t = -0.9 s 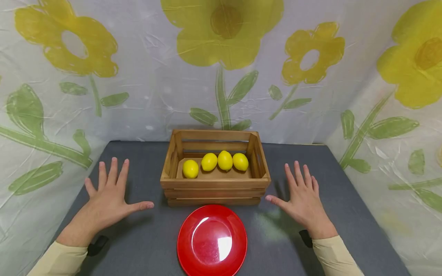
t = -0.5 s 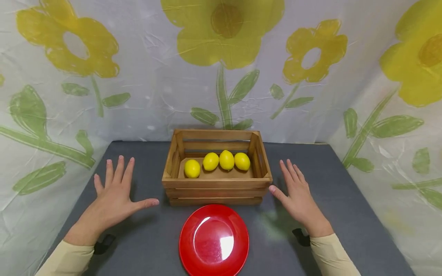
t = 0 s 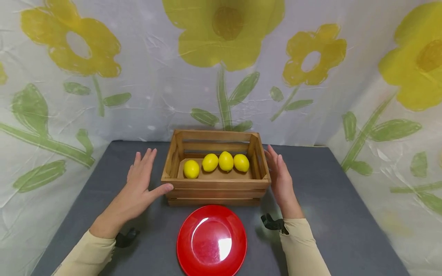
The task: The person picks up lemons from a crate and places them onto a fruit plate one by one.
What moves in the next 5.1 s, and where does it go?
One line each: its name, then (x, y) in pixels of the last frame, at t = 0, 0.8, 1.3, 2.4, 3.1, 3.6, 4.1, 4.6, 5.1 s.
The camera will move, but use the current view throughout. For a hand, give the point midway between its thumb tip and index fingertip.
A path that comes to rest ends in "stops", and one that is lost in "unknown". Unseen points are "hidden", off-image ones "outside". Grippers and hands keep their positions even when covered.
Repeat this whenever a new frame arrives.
left hand: (160, 166) (176, 150) (194, 145) (205, 155) (200, 163) (198, 164) (195, 168) stops
right hand: (268, 150) (259, 155) stops

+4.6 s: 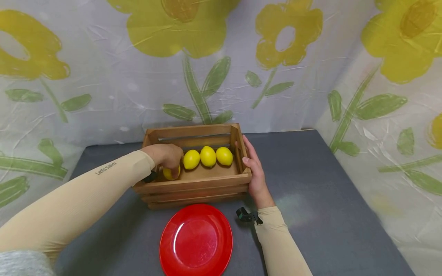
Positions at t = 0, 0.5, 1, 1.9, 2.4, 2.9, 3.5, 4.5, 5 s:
yellow lemon: (171, 171) (170, 171) (173, 156) (171, 182) (170, 233) (171, 235) (172, 237) (179, 235) (178, 235)
left hand: (174, 172) (175, 171) (176, 156) (174, 187) (173, 238) (174, 239) (174, 241) (178, 238) (176, 234)

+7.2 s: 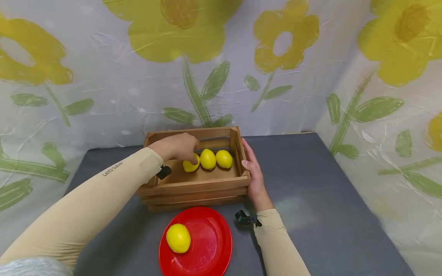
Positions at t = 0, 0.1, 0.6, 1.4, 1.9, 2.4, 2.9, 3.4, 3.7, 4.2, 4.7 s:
yellow lemon: (191, 163) (191, 163) (191, 162) (192, 163) (192, 163) (192, 163) (191, 164) (188, 160) (185, 158) (183, 154) (193, 170)
left hand: (193, 156) (194, 157) (193, 159) (191, 162) (193, 161) (196, 161) (195, 162) (192, 159) (189, 158) (187, 157) (197, 174)

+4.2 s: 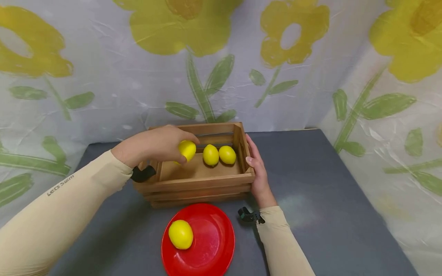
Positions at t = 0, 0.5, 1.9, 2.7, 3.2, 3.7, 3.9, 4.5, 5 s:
yellow lemon: (186, 151) (197, 167) (205, 221) (203, 221) stops
left hand: (189, 154) (200, 171) (206, 229) (201, 229) (202, 229) (202, 227) (203, 225) (212, 198) (208, 152)

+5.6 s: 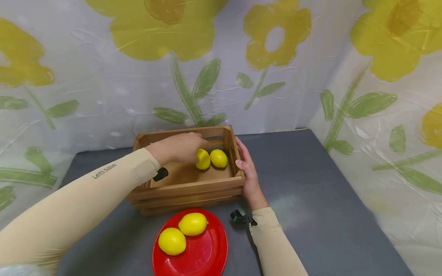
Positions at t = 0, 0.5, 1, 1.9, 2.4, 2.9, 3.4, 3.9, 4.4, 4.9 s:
yellow lemon: (202, 159) (203, 160) (204, 160) (202, 163) (202, 162) (200, 163) (197, 161) (194, 159) (184, 158) (176, 171)
left hand: (200, 153) (202, 156) (203, 158) (201, 161) (201, 161) (200, 163) (196, 162) (195, 159) (184, 162) (176, 177)

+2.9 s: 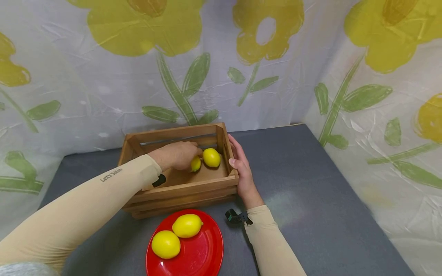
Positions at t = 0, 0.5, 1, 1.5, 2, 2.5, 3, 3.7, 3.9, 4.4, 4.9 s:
yellow lemon: (193, 163) (190, 160) (186, 159) (174, 159) (163, 173) (165, 211) (173, 255) outside stops
left hand: (193, 163) (189, 161) (187, 159) (175, 162) (166, 179) (168, 219) (175, 262) outside stops

